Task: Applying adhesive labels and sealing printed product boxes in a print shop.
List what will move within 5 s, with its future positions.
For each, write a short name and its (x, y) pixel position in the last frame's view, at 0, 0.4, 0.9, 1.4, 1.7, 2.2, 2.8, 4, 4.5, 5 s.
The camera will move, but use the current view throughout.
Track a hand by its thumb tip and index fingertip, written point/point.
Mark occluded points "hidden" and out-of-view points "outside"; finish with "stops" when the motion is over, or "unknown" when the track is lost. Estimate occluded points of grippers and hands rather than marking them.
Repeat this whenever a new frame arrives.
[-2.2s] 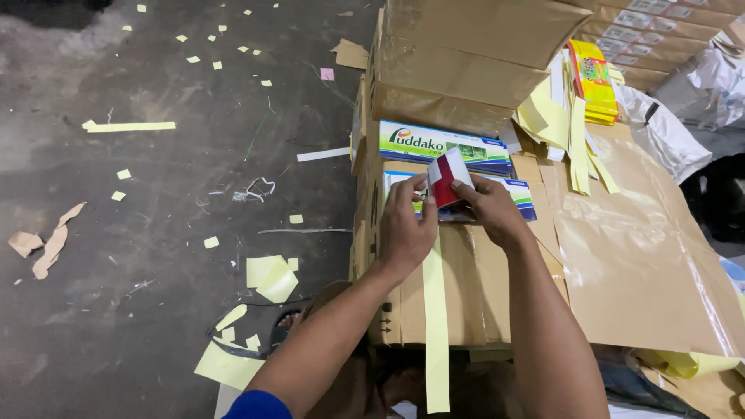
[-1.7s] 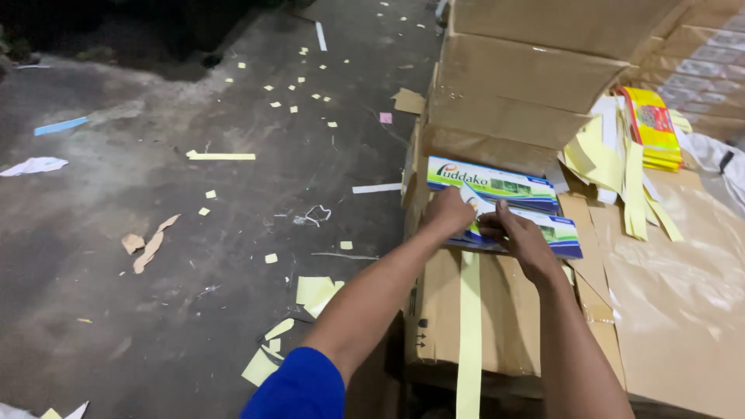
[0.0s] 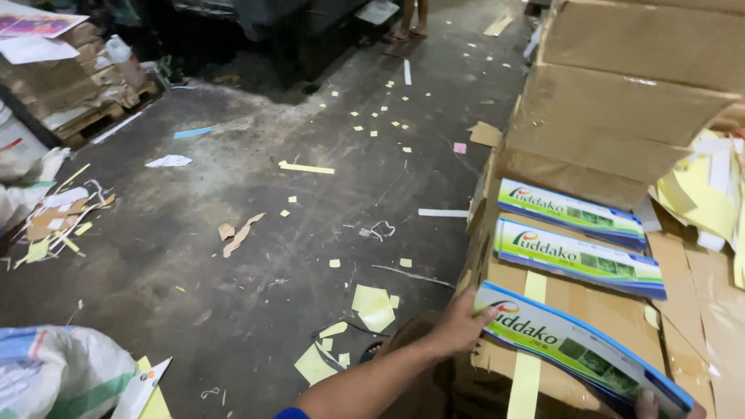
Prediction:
stack of green and white Puddako labels: (579, 351) (569, 372) outside outside outside outside outside outside outside outside
left hand: (495, 307)/(493, 294) (472, 310)/(490, 320) (518, 364)/(543, 382) (549, 399)/outside outside outside (576, 415)/outside (551, 395)/(569, 405) (582, 416)/outside outside
right hand: (662, 405)/(678, 398) (652, 418)/(665, 405) outside/(589, 395) outside/(563, 410) outside outside outside outside/(546, 403) outside/(547, 414) outside

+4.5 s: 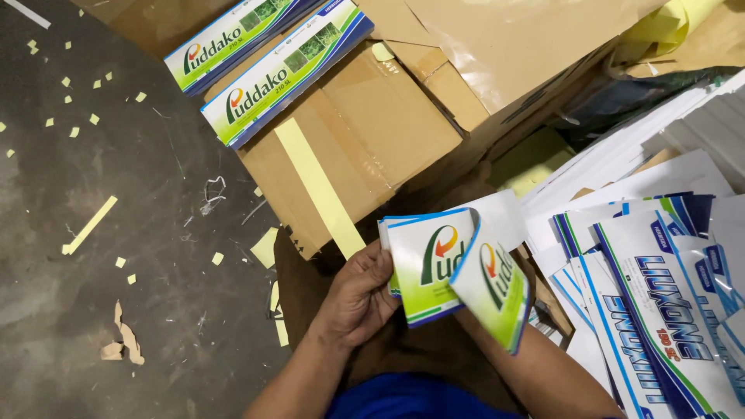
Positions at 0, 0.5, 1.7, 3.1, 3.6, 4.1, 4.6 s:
stack of green and white Puddako labels: (452, 263) (449, 260) (465, 262) (463, 255) (433, 265) (400, 258) (398, 257)
left hand: (385, 254)/(412, 241) (388, 261)/(412, 253) (398, 250)/(424, 246) (401, 250)/(425, 249) (355, 244)/(382, 238) (303, 250)/(326, 243) (303, 253)/(326, 236)
right hand: (441, 233)/(425, 223) (453, 253)/(438, 244) (457, 261)/(444, 251) (426, 251)/(415, 240) (433, 224)/(412, 233) (433, 216)/(416, 224) (429, 218)/(414, 226)

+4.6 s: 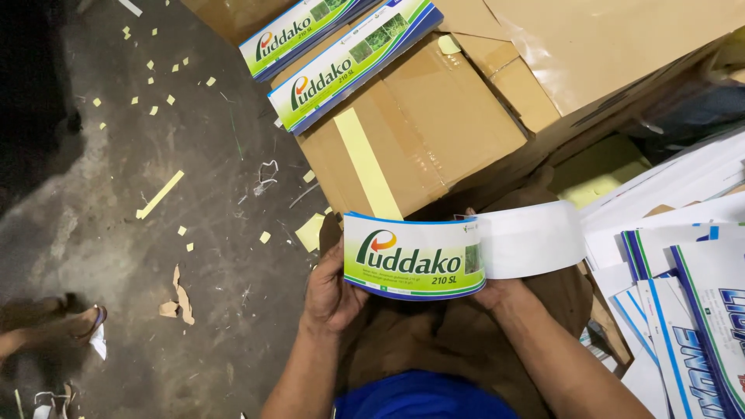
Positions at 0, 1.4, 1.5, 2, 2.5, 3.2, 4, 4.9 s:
stack of green and white Puddako labels: (438, 255) (454, 260) (445, 260) (428, 264) (423, 264) (485, 258) (476, 258) (496, 254)
left hand: (344, 242)/(367, 227) (370, 245)/(395, 233) (355, 245)/(380, 234) (319, 252)/(344, 247) (314, 264)/(334, 253) (417, 236)/(447, 232) (405, 229)/(448, 223) (433, 231)/(459, 238)
right hand: (474, 218)/(457, 225) (473, 220)/(450, 227) (474, 219)/(452, 227) (475, 218)/(449, 225) (474, 217)/(445, 222) (472, 236)/(453, 243) (483, 256)/(465, 260) (496, 238)/(473, 240)

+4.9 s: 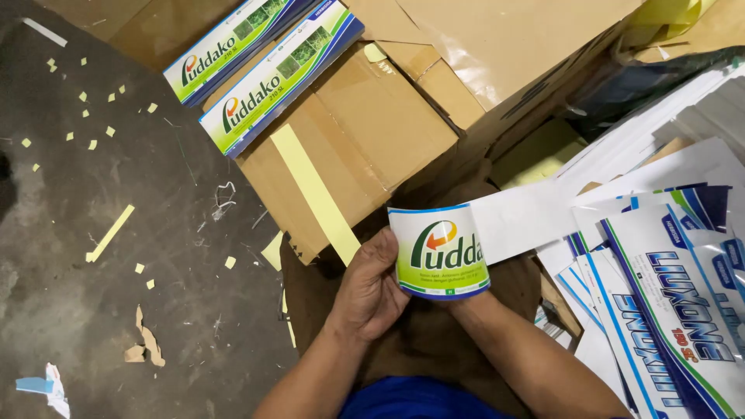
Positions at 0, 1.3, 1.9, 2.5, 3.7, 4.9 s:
stack of green and white Puddako labels: (456, 248) (466, 263) (433, 264) (418, 259) (422, 258) (426, 259)
left hand: (386, 234)/(412, 238) (411, 248)/(433, 236) (381, 237)/(409, 225) (363, 231)/(398, 225) (367, 234)/(398, 231) (364, 238)/(397, 232)
right hand: (459, 232)/(438, 236) (445, 229)/(414, 227) (446, 229)/(425, 224) (447, 239)/(430, 235) (448, 240)/(429, 239) (410, 240)/(390, 239)

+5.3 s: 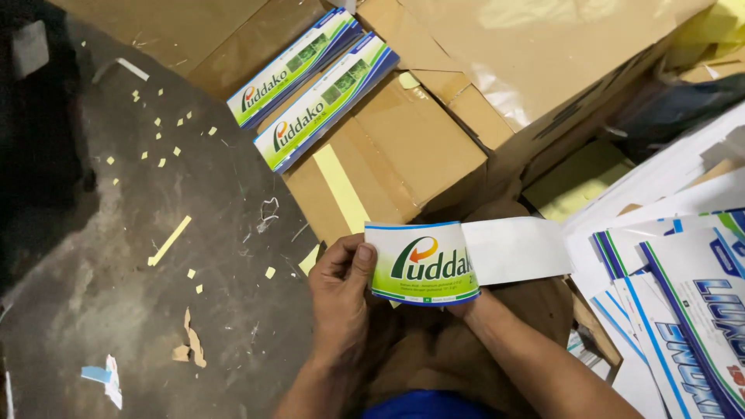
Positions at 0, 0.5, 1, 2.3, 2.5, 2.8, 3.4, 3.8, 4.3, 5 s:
stack of green and white Puddako labels: (440, 263) (432, 260) (431, 257) (490, 261) (488, 263) (484, 262) (398, 298) (396, 298) (404, 296) (418, 311)
left hand: (366, 245)/(380, 242) (356, 249)/(372, 243) (353, 248)/(370, 240) (425, 240)/(449, 237) (421, 241)/(447, 237) (417, 242)/(438, 237) (294, 297)/(315, 286) (306, 330)/(348, 312) (321, 331)/(378, 307) (341, 327)/(413, 308)
right hand: (430, 244)/(407, 240) (427, 240)/(411, 235) (441, 234)/(422, 231) (478, 244)/(448, 237) (469, 254)/(451, 242) (457, 242)/(448, 245) (439, 229)/(441, 239) (431, 235)/(467, 227) (413, 225)/(445, 239) (419, 228)/(427, 218)

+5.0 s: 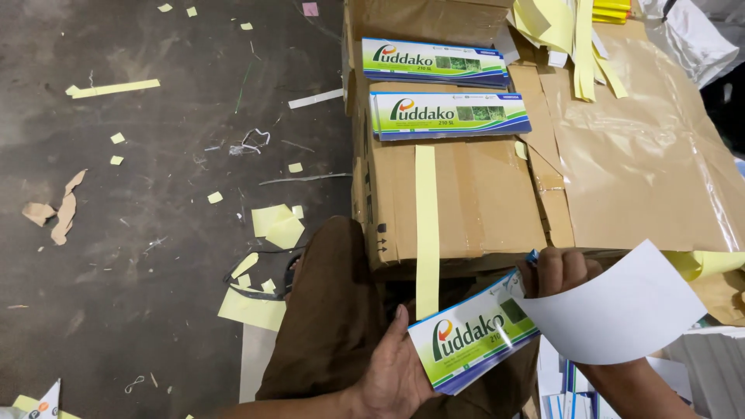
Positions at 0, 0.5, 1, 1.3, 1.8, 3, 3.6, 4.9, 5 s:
stack of green and white Puddako labels: (491, 328) (523, 322) (534, 316) (537, 306) (558, 238) (469, 201) (430, 246) (392, 320) (379, 324)
left hand: (400, 305)/(462, 321) (454, 280)/(515, 305) (519, 314)/(530, 309) (497, 332)/(503, 306) (445, 248)/(442, 226) (395, 199)/(389, 184) (358, 220)/(361, 212) (367, 309)/(388, 312) (383, 322)/(401, 321)
right hand: (532, 263)/(553, 261) (557, 265)/(564, 257) (549, 280)/(552, 249) (591, 244)/(628, 243) (658, 219)/(674, 230) (537, 226)/(545, 219) (552, 274)/(506, 255) (444, 314)/(418, 299) (429, 322)/(406, 303)

